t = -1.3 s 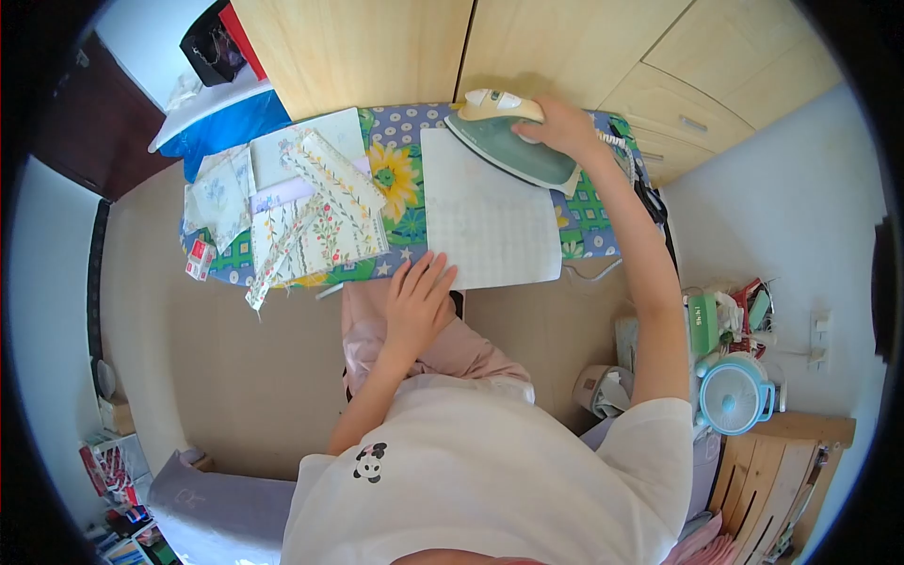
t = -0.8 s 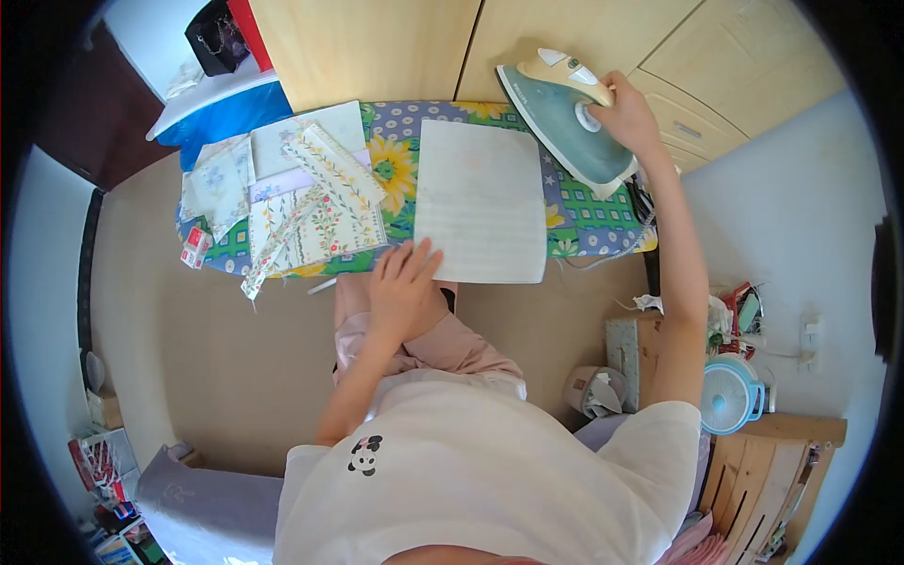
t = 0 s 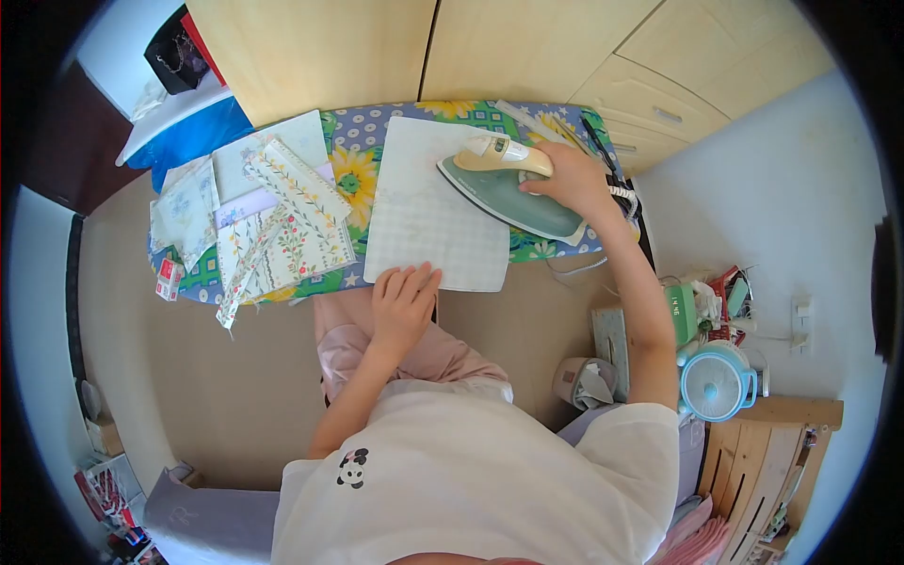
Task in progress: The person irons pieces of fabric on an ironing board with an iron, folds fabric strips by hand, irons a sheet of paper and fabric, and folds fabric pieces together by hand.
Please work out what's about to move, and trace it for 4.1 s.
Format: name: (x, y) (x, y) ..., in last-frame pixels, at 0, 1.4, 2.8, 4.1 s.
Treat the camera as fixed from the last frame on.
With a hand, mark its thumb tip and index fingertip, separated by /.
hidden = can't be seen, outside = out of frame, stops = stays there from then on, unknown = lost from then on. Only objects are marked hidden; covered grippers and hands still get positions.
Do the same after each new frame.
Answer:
green and cream steam iron: (508, 191) (508, 169) (464, 153) (463, 123)
right hand: (527, 188)/(532, 157) (514, 145)/(524, 124) (467, 130)/(478, 112) (460, 96)/(482, 84)

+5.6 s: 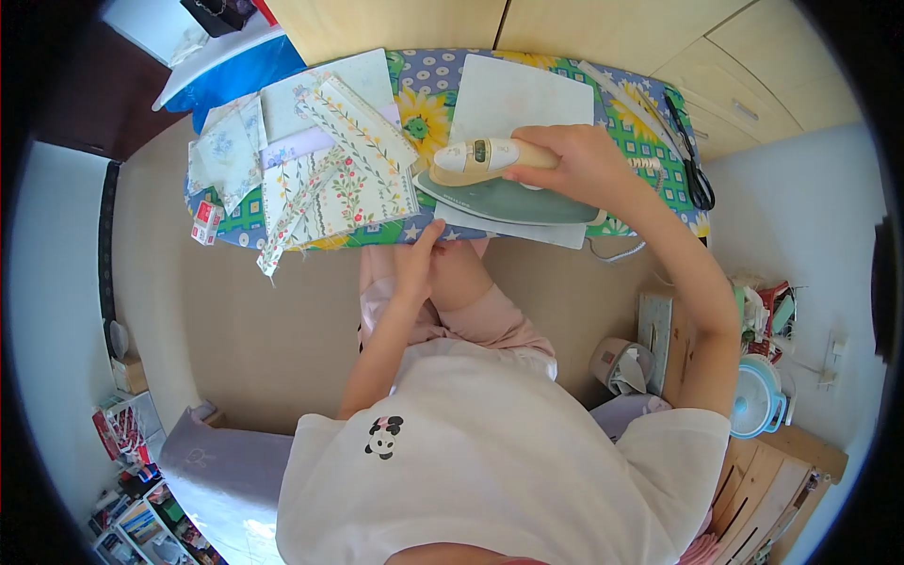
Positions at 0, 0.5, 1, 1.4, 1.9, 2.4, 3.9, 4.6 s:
green and cream steam iron: (508, 186) (505, 196) (505, 207) (563, 192) (529, 191) (558, 124) (611, 234) (676, 253)
left hand: (438, 221)/(440, 220) (407, 218)/(433, 219) (402, 216)/(438, 221) (416, 225)/(443, 231) (442, 219)/(443, 218) (437, 218)/(435, 216) (465, 264)/(461, 261) (484, 233)/(488, 224)
right hand: (511, 175)/(518, 143) (513, 189)/(516, 156) (521, 208)/(520, 168) (590, 191)/(590, 153) (543, 179)/(550, 144) (555, 98)/(568, 82) (623, 226)/(632, 201) (701, 253)/(710, 241)

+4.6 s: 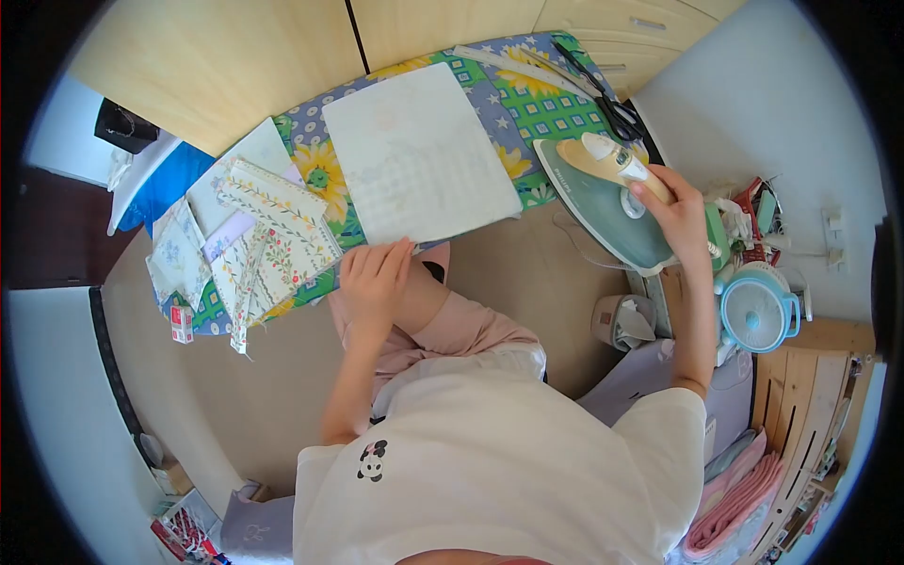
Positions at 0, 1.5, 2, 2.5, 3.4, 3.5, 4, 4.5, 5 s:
green and cream steam iron: (607, 198) (508, 147) (499, 177) (491, 184) (478, 174) (479, 182) (477, 188) (482, 167) (519, 121)
left hand: (406, 252)/(404, 244) (391, 267)/(392, 249) (387, 267)/(386, 249) (386, 268)/(379, 262) (389, 268)/(385, 272) (390, 268)/(386, 272) (390, 268)/(386, 251) (391, 269)/(386, 249) (370, 284)/(376, 266)
right hand: (632, 186)/(642, 170) (509, 135)/(513, 112) (506, 163)/(499, 128) (502, 174)/(494, 139) (492, 162)/(489, 125) (496, 170)/(491, 134) (500, 179)/(492, 143) (494, 150)/(500, 116) (515, 95)/(535, 81)

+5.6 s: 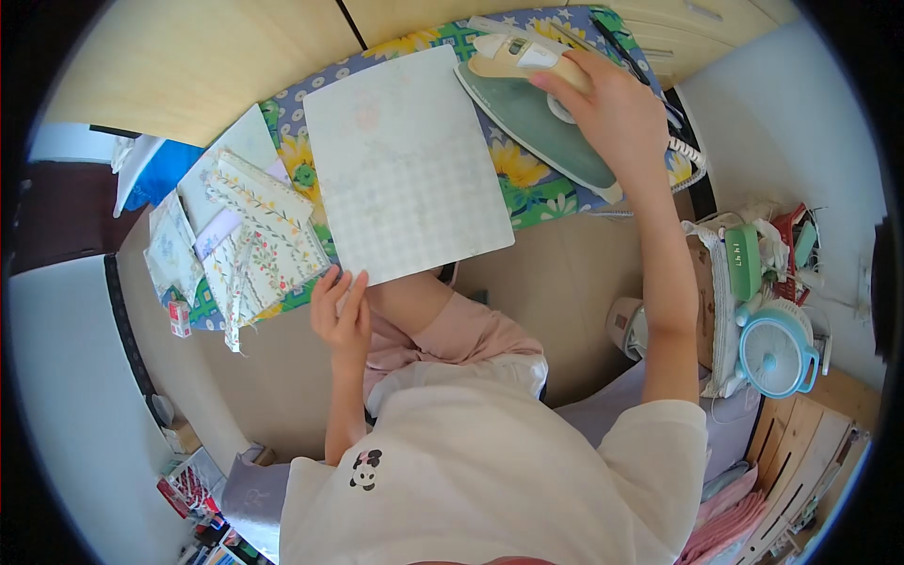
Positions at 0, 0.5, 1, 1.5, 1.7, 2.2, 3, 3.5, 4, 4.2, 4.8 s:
green and cream steam iron: (537, 113) (528, 142) (505, 151) (494, 81) (493, 70) (408, 164) (402, 168) (391, 102) (385, 68) stops
left hand: (355, 292)/(363, 275) (362, 291)/(364, 277) (399, 276)/(401, 268) (397, 276)/(399, 269) (388, 273)/(389, 265) (426, 310)/(426, 298) (431, 240)/(437, 229) (426, 241)/(435, 241) (427, 243)/(434, 241) (428, 243)/(436, 237) (417, 253)/(443, 258)
right hand: (536, 84)/(568, 65) (560, 127)/(569, 90) (511, 136)/(524, 96) (484, 48)/(528, 32) (477, 40)/(515, 16) (394, 140)/(405, 95) (388, 168)/(412, 110) (371, 99)/(394, 46) (362, 63)/(389, 19) (362, 60)/(388, 15) (359, 67)/(396, 19)

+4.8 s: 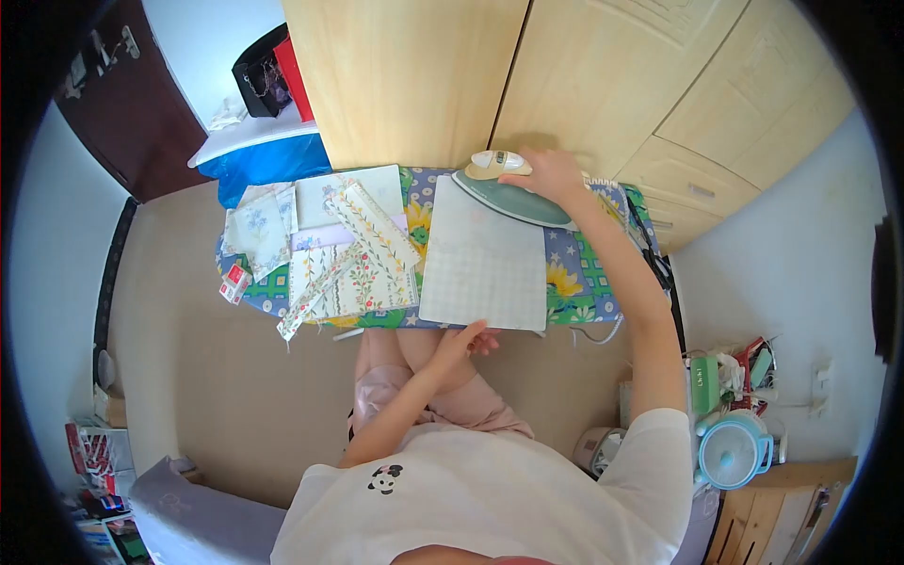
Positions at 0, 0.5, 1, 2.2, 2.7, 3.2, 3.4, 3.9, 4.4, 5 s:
green and cream steam iron: (510, 189) (596, 229) (610, 246) (561, 272) (561, 249) (561, 240) (564, 227) (595, 231) (606, 258) (604, 262)
white rectangular faintly checked fabric sheet: (486, 254) (511, 291) (494, 265) (487, 251) (487, 251) (487, 251) (487, 251) (491, 251) (488, 255) (508, 260)
left hand: (482, 321)/(495, 333) (493, 351)/(493, 364) (427, 251)/(424, 238) (509, 335)/(525, 317) (510, 335)/(523, 318) (488, 330)/(501, 306) (489, 328)/(501, 305) (526, 332)/(536, 318) (449, 334)/(462, 321) (511, 324)/(521, 312)
right hand: (500, 182)/(525, 162) (599, 217)/(620, 197) (615, 237)/(638, 221) (558, 268)/(577, 244) (557, 244)/(578, 221) (557, 229)/(581, 211) (557, 216)/(582, 200) (590, 210)/(613, 198) (605, 239)/(626, 225) (604, 249)/(626, 232)

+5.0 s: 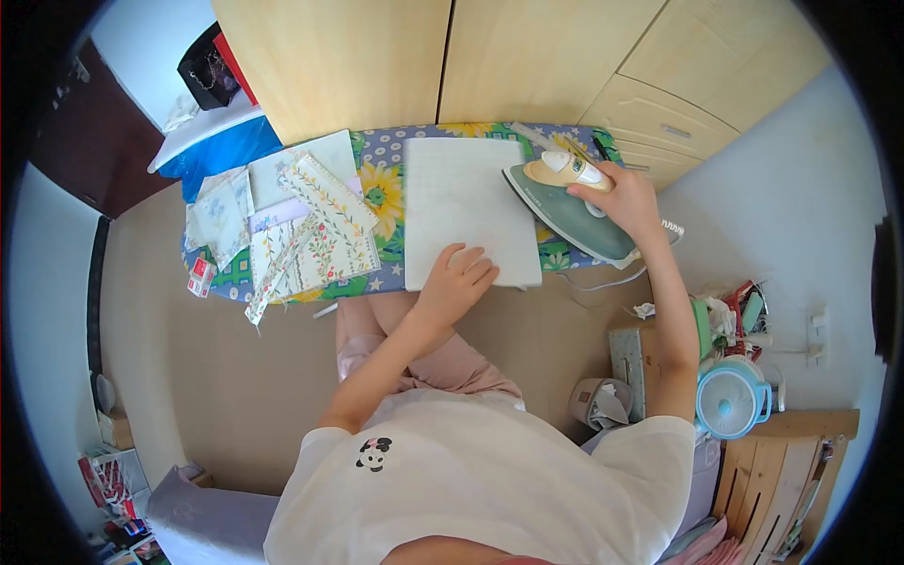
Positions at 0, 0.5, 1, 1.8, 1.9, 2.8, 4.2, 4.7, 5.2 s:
green and cream steam iron: (572, 205) (533, 217) (507, 218) (535, 164) (534, 161) (535, 161) (516, 165) stops
left hand: (479, 279)/(488, 265) (448, 291)/(454, 269) (447, 288)/(450, 270) (444, 285)/(449, 270) (445, 286)/(450, 269) (446, 285)/(448, 263) (430, 293)/(435, 282) stops
right hand: (570, 191)/(593, 172) (528, 207)/(553, 184) (511, 210)/(528, 191) (534, 146)/(552, 136) (534, 142)/(553, 135) (533, 140)/(559, 137) (511, 144)/(537, 142) (514, 141)/(538, 135) (515, 139)/(541, 133)

